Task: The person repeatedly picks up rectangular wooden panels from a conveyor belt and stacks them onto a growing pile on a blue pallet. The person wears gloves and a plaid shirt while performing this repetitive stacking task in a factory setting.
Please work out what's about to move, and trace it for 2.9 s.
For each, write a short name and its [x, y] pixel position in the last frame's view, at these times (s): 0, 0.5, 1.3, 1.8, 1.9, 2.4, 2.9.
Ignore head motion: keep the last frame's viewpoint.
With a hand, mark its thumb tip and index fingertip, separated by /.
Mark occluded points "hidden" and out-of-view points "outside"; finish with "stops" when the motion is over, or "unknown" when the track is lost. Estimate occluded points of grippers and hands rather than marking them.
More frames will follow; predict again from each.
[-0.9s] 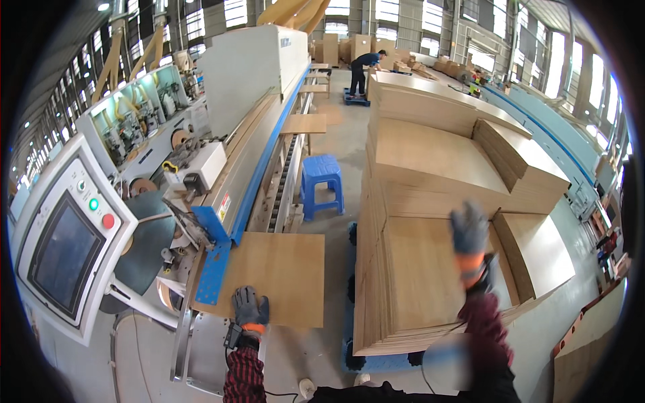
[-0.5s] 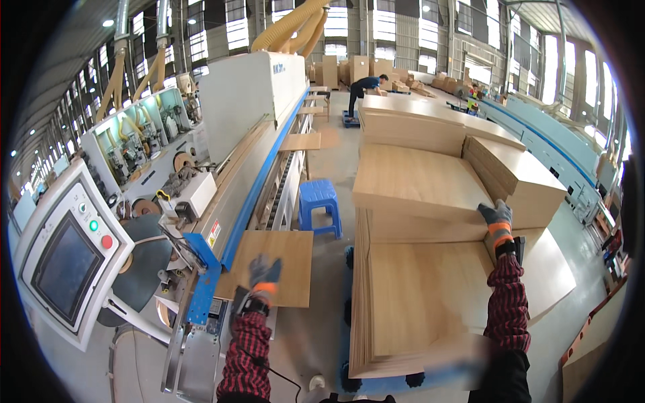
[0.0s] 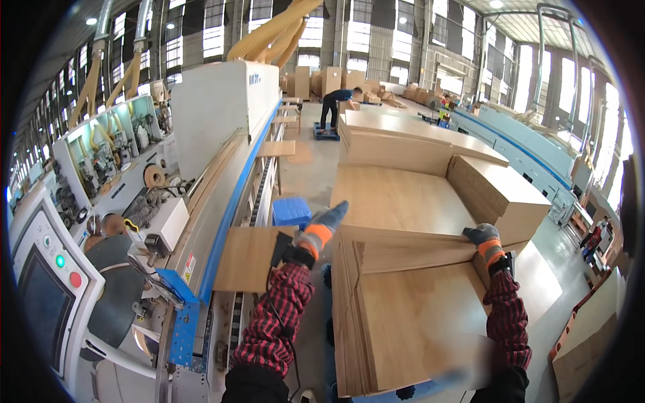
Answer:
rectangular wooden panel: [400, 200] [357, 273] [235, 395] [238, 346] [248, 333] [247, 284] [247, 284]
rectangular wooden panel: hidden [398, 202] [398, 202] [398, 202] [398, 202] [403, 204] [374, 255]
left hand: [342, 206]/[340, 209] [276, 344]/[278, 329] outside [231, 366]/[226, 360] [230, 355]/[225, 349] [310, 229]/[314, 232] [295, 314]/[300, 300]
right hand: [465, 230]/[475, 237] [471, 283]/[462, 282] outside [296, 379]/[289, 375] [308, 389]/[302, 377] [476, 226]/[482, 233] [473, 254]/[467, 256]

